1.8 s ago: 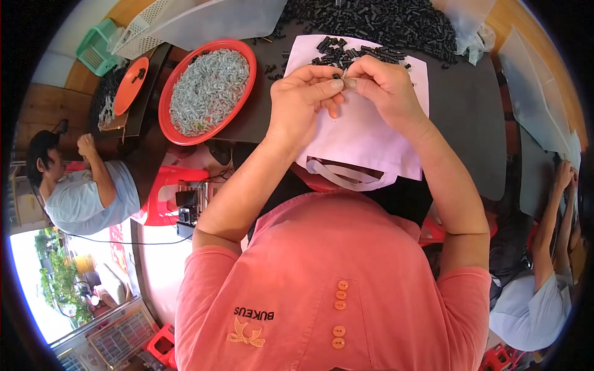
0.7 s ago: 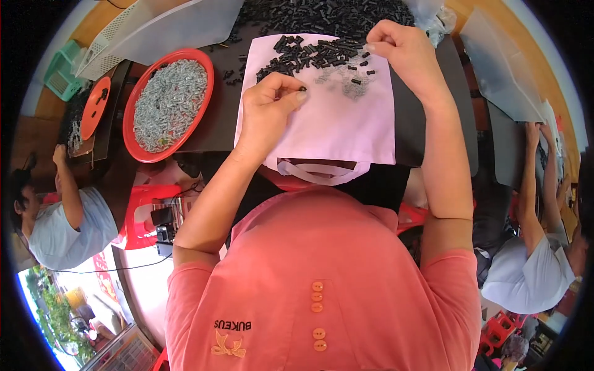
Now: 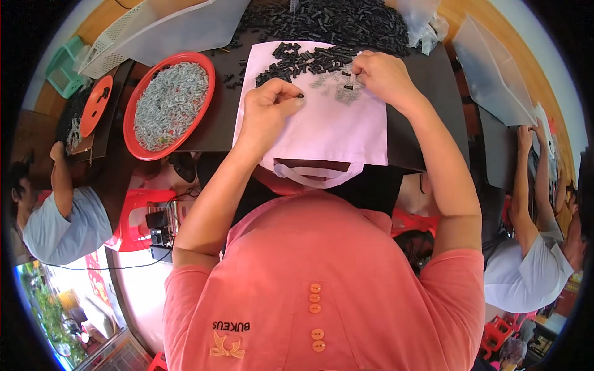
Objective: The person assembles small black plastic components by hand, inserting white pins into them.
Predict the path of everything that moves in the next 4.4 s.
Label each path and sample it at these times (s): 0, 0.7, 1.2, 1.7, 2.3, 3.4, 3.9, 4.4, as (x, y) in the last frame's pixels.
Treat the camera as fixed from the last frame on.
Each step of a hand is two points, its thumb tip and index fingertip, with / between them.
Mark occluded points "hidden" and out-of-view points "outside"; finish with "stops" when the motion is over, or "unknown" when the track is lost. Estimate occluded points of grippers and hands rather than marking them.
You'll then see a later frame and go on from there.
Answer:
small black plastic cap: (355, 71) (294, 86) (293, 90) (296, 93) (297, 80) (293, 88) stops
left hand: (301, 103)/(299, 99) (294, 93)/(295, 92) stops
right hand: (363, 73)/(358, 71) (307, 86)/(297, 83) (307, 89)/(291, 81) (308, 97)/(293, 89) (307, 85)/(298, 78) (299, 90)/(294, 87) (307, 88)/(297, 82) (307, 87)/(297, 81)

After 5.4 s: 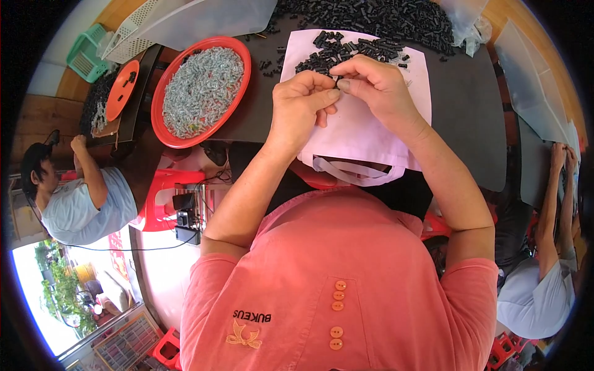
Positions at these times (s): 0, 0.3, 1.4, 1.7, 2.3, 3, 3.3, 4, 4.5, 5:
black plastic tube housing: (336, 86) (336, 86) (354, 73) (348, 85) hidden hidden hidden hidden hidden hidden
small black plastic cap: (339, 80) (337, 81) (354, 69) (348, 81) hidden hidden hidden hidden hidden hidden
left hand: (336, 91)/(336, 88) (335, 90)/(336, 87) (352, 74)/(356, 77) (344, 82)/(347, 90) outside (397, 82)/(391, 74) (380, 76)/(376, 70) (398, 78)/(404, 71) (374, 31)/(369, 29) (334, 58)/(333, 44)
right hand: (347, 82)/(337, 73) (346, 83)/(338, 75) (347, 81)/(354, 62) (337, 96)/(353, 86) (407, 34)/(413, 21) (418, 26)/(424, 29) (407, 32)/(410, 31) (419, 30)/(420, 28) (386, 41)/(379, 36) (387, 42)/(384, 41)

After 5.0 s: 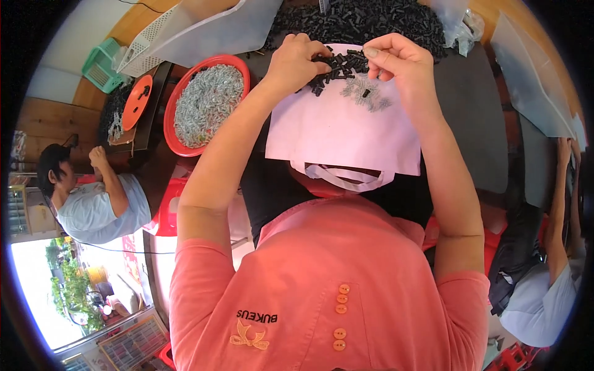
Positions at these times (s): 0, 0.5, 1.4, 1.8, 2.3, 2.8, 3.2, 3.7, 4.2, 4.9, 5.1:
black plastic tube housing: hidden (331, 65) (331, 80) (335, 80) (332, 89) (329, 98) (329, 96) (336, 91) (329, 97) (325, 96) (324, 100)
small silver spring pin: (364, 48) (358, 54) (336, 79) (337, 79) hidden hidden hidden hidden hidden hidden hidden
left hand: (326, 70)/(325, 57) (329, 70)/(331, 62) (329, 85)/(330, 76) (329, 82)/(332, 78) (328, 90)/(331, 81) (325, 102)/(323, 73) (327, 99)/(322, 67) (326, 91)/(325, 74) (326, 100)/(328, 100) (320, 99)/(324, 97) (323, 105)/(320, 100)
right hand: (368, 50)/(366, 50) (362, 56)/(362, 57) (342, 82)/(343, 81) (341, 83)/(338, 81) (338, 86)/(337, 86) (341, 92)/(336, 89) (338, 95)/(334, 91) (337, 98)/(334, 87) (342, 99)/(329, 92) (405, 72)/(404, 70) (397, 77)/(396, 72)

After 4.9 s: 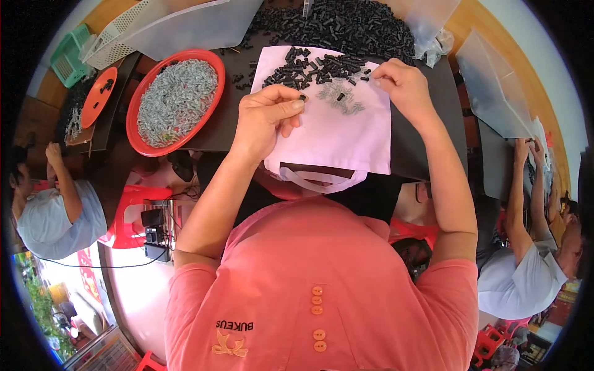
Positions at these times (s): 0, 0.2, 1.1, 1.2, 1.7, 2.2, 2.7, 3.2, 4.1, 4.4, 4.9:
small black plastic cap: (365, 79) (365, 79) (360, 83) (360, 83) (354, 81) (324, 85) (312, 96) (309, 102) stops
right hand: (378, 80)/(378, 77) (368, 83)/(368, 79) (366, 85)/(366, 83) (366, 85)/(366, 83) (364, 81)/(365, 77) (332, 88)/(329, 82) (322, 98)/(316, 91) (321, 103)/(312, 97) (322, 104)/(315, 99) stops

